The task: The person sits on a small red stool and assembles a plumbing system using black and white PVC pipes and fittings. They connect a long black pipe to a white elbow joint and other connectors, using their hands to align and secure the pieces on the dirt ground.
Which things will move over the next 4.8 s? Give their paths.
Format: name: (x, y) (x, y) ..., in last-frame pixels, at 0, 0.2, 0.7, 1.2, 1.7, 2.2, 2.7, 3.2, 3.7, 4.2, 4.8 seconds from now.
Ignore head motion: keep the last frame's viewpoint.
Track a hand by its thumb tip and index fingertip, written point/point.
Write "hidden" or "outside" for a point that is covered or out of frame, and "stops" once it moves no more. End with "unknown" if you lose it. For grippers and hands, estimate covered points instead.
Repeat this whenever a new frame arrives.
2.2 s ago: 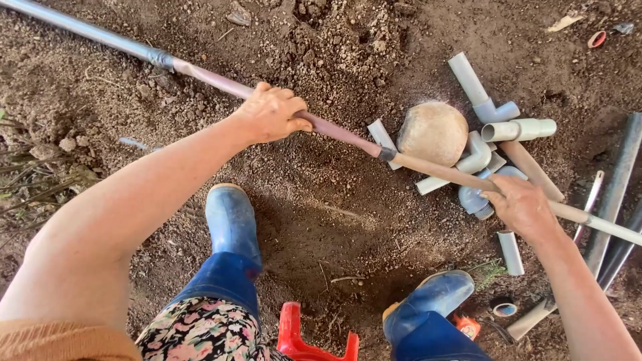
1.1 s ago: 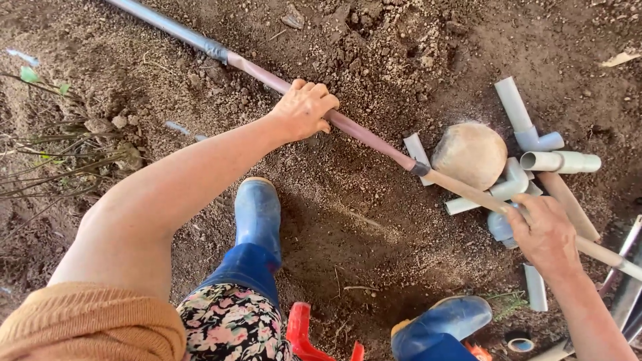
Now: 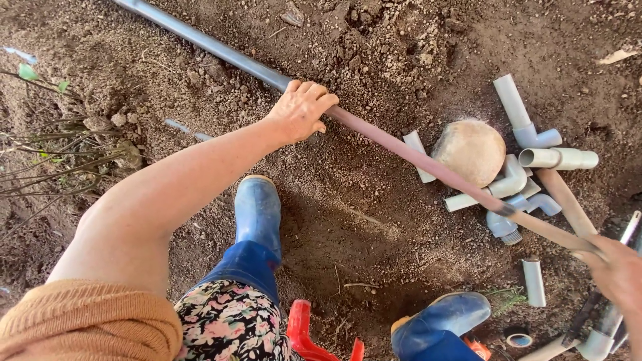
long black pipe joined to a pink and white hose: (411, 155) (453, 177) (460, 190) (446, 180) (474, 190) (471, 188) (394, 164) (397, 165) (480, 187) (404, 158) (407, 149)
left hand: (326, 129)/(336, 102) (320, 121)/(328, 96) (328, 126)/(330, 116) (323, 142)/(318, 136) (332, 139)/(326, 131) (332, 138)/(329, 131) (352, 148)/(350, 139) (357, 156)/(357, 140) (364, 150)/(355, 141) (362, 146)/(354, 134) (379, 144)/(368, 128)

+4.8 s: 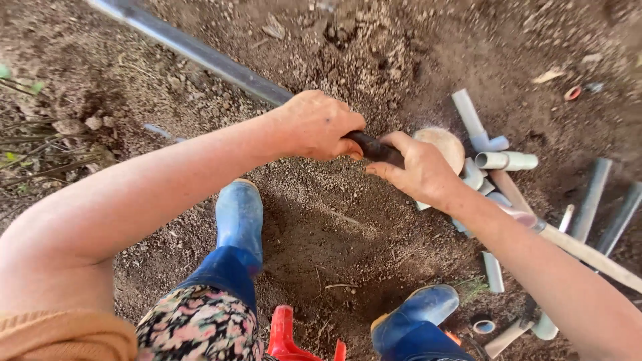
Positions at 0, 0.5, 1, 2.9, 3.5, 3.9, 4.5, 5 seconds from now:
long black pipe joined to a pink and white hose: (386, 153) (483, 160) (538, 281) (474, 200) (566, 303) (577, 334) outside outside
black rubber strip: hidden hidden hidden hidden hidden hidden (347, 151) (366, 181)
left hand: (362, 148)/(351, 135) (374, 157)/(330, 178) unknown
right hand: (368, 168)/(377, 149) (489, 199)/(509, 159) (518, 292)/(553, 242) (579, 246)/(541, 238) (618, 293)/(598, 281) outside (386, 261)/(423, 189) (397, 247)/(420, 194)

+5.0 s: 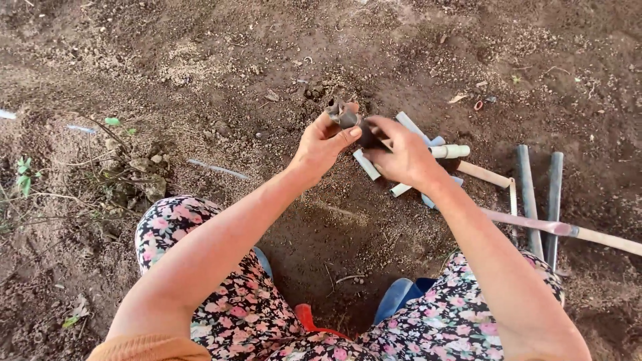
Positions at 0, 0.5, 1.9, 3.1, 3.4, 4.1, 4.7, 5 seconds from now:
long black pipe joined to a pink and white hose: (507, 219) (498, 220) (518, 222) (516, 227) (522, 226) (447, 210) (502, 223) (512, 225)
black rubber strip: (336, 108) (347, 113) (378, 107) (370, 123) (369, 120) (344, 148) (364, 94) (340, 102)
left hand: (365, 129)/(360, 118) (370, 135)/(364, 122) (373, 146)/(374, 113) (361, 120)/(381, 105) (360, 119)/(369, 113) (353, 153)/(362, 153) (369, 76)/(375, 73) (327, 83)/(327, 89)
right hand: (363, 152)/(367, 119) (349, 118)/(363, 88) (371, 169)/(374, 129) (383, 180)/(382, 168) (389, 175)/(387, 161) (392, 156)/(389, 141) (364, 173)/(360, 159) (378, 173)/(374, 152)

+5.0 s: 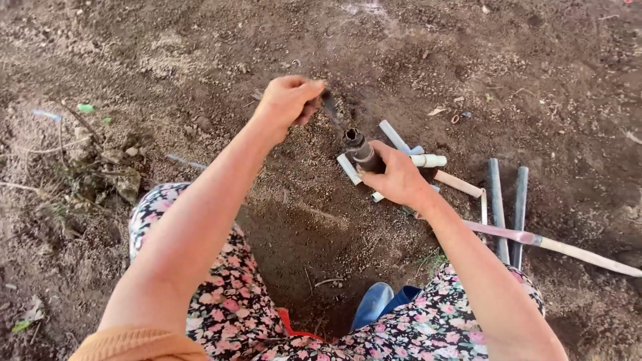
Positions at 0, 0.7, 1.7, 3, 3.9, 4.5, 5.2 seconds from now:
long black pipe joined to a pink and white hose: (487, 229) (432, 216) (485, 227) (432, 216) stops
black rubber strip: (330, 105) (353, 117) (350, 112) (357, 127) (290, 70) (335, 113) (364, 134)
left hand: (318, 86)/(317, 92) (358, 131)/(357, 104) (353, 91)/(352, 102) (367, 131)/(364, 124) (280, 63)/(284, 67) (319, 117)/(316, 80) (360, 144)/(352, 144)
right hand: (363, 177)/(360, 156) (377, 161)/(379, 142) (357, 175)/(357, 154) (375, 157)/(380, 139) (380, 157)/(384, 139) (376, 160)/(380, 140) (372, 163)/(378, 145)

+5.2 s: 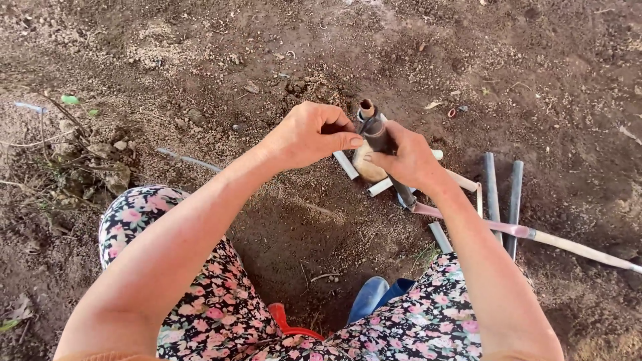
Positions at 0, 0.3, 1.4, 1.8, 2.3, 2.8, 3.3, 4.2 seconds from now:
long black pipe joined to a pink and white hose: (426, 211) (419, 209) (387, 179) (366, 165) (404, 190) (446, 211) (457, 213) (444, 208)
black rubber strip: (361, 128) (393, 134) hidden hidden hidden (271, 174) stops
dark gray straight pipe: (515, 208) (515, 208) (515, 208) (515, 208) (515, 208) (515, 208) (515, 208) (516, 222)
short white PVC pipe piece: (440, 238) (440, 238) (440, 238) (440, 238) (440, 238) (440, 238) (435, 232) (422, 235)
left hand: (358, 140)/(350, 140) (370, 126)/(376, 129) (363, 110)/(366, 91) (304, 44)/(310, 41) (325, 102)/(318, 106) (294, 84)/(296, 88) (297, 82)/(297, 86) (276, 90)/(280, 89)
right hand: (370, 158)/(375, 140) (353, 166)/(361, 147) (378, 152)/(386, 139) (365, 153)/(372, 141) (363, 157)/(363, 135) (483, 253)/(491, 256) (432, 245)/(438, 233) (507, 269)/(506, 274)

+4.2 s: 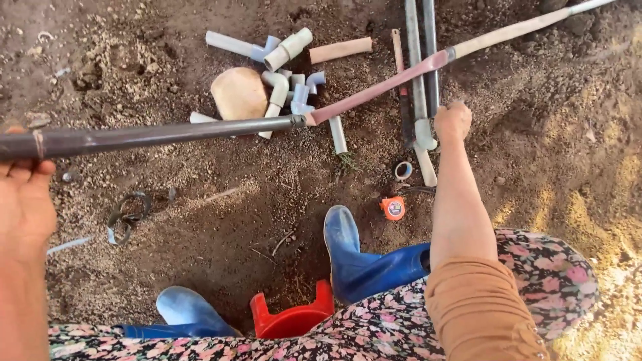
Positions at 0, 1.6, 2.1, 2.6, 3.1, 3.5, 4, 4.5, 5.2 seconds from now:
long black pipe joined to a pink and white hose: (336, 108) (347, 139) (302, 153) (293, 152) (289, 158) (286, 157) (282, 158) (296, 146) (301, 146)
dark gray straight pipe: (431, 55) outside outside outside outside outside outside outside outside
left hand: outside/(8, 132) outside outside outside outside outside outside outside (50, 142)/(6, 119)
right hand: (444, 113)/(446, 117) outside (18, 134)/outside (35, 166)/outside (53, 174)/(7, 135) (63, 175)/(8, 145) (60, 168)/(10, 156) (81, 164)/(72, 128) (97, 169)/(68, 130)

